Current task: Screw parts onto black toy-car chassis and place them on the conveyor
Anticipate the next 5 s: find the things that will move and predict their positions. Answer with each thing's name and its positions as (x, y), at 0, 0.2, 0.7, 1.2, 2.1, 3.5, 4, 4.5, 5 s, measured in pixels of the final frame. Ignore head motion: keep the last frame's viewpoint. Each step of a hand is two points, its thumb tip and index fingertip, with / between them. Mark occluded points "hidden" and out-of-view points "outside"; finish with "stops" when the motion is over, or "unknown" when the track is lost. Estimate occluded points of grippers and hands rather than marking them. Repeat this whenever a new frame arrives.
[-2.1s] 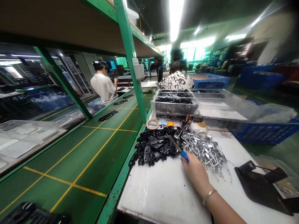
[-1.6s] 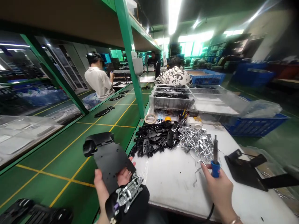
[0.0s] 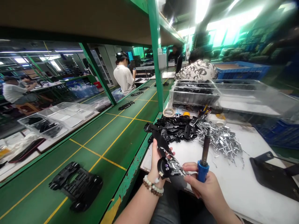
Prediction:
blue-handled soldering iron: (203, 164) (202, 165) (197, 163) (194, 160) (187, 132) (180, 135) (192, 131) (209, 133) (204, 134)
black toy-car chassis: (165, 156) (166, 155) (167, 151) (163, 148) (153, 144) (159, 137) (166, 133) (172, 154) (178, 162)
thin bent silver trim piece: (176, 167) (176, 166) (176, 161) (171, 161) (164, 158) hidden hidden hidden hidden
left hand: (156, 140)/(171, 149) (156, 140)/(171, 149) (158, 138)/(171, 146) (155, 137)/(171, 141) (146, 134)/(158, 137) (149, 128)/(162, 131) (155, 127)/(169, 129) (175, 153)/(177, 130) (185, 158)/(187, 141)
right hand: (185, 176)/(185, 172) (185, 175)/(183, 172) (184, 173)/(182, 171) (182, 166)/(178, 166) (178, 142)/(179, 138) (174, 148)/(173, 142) (181, 138)/(182, 134) (196, 143)/(198, 143) (192, 148)/(195, 147)

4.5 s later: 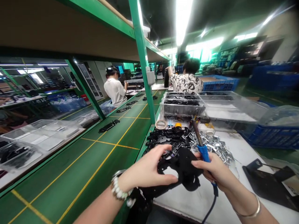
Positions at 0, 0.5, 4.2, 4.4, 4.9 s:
blue-handled soldering iron: (202, 147) (198, 149) hidden (202, 180) (202, 180)
black toy-car chassis: (168, 177) (176, 187) (163, 179) stops
left hand: (172, 179)/(171, 149) (183, 180)/(182, 159) (170, 162)/(167, 147) stops
right hand: (192, 160)/(194, 159) (189, 167)/(191, 164) unknown

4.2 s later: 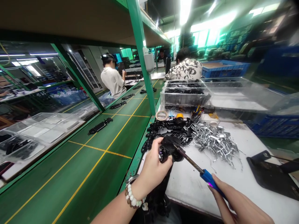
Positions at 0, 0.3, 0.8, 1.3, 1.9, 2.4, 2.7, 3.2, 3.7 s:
blue-handled soldering iron: hidden (204, 173) (204, 173) (207, 172) (205, 171) (221, 170) (220, 171) (219, 172) (230, 169)

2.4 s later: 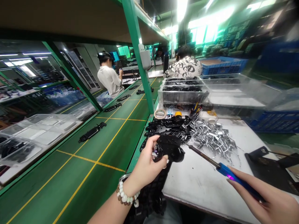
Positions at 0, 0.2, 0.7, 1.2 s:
blue-handled soldering iron: (220, 167) (219, 169) (218, 170) (229, 166)
right hand: (233, 189)/(229, 171) (235, 191)/(229, 172) (233, 192)/(227, 173) (236, 183)/(237, 172)

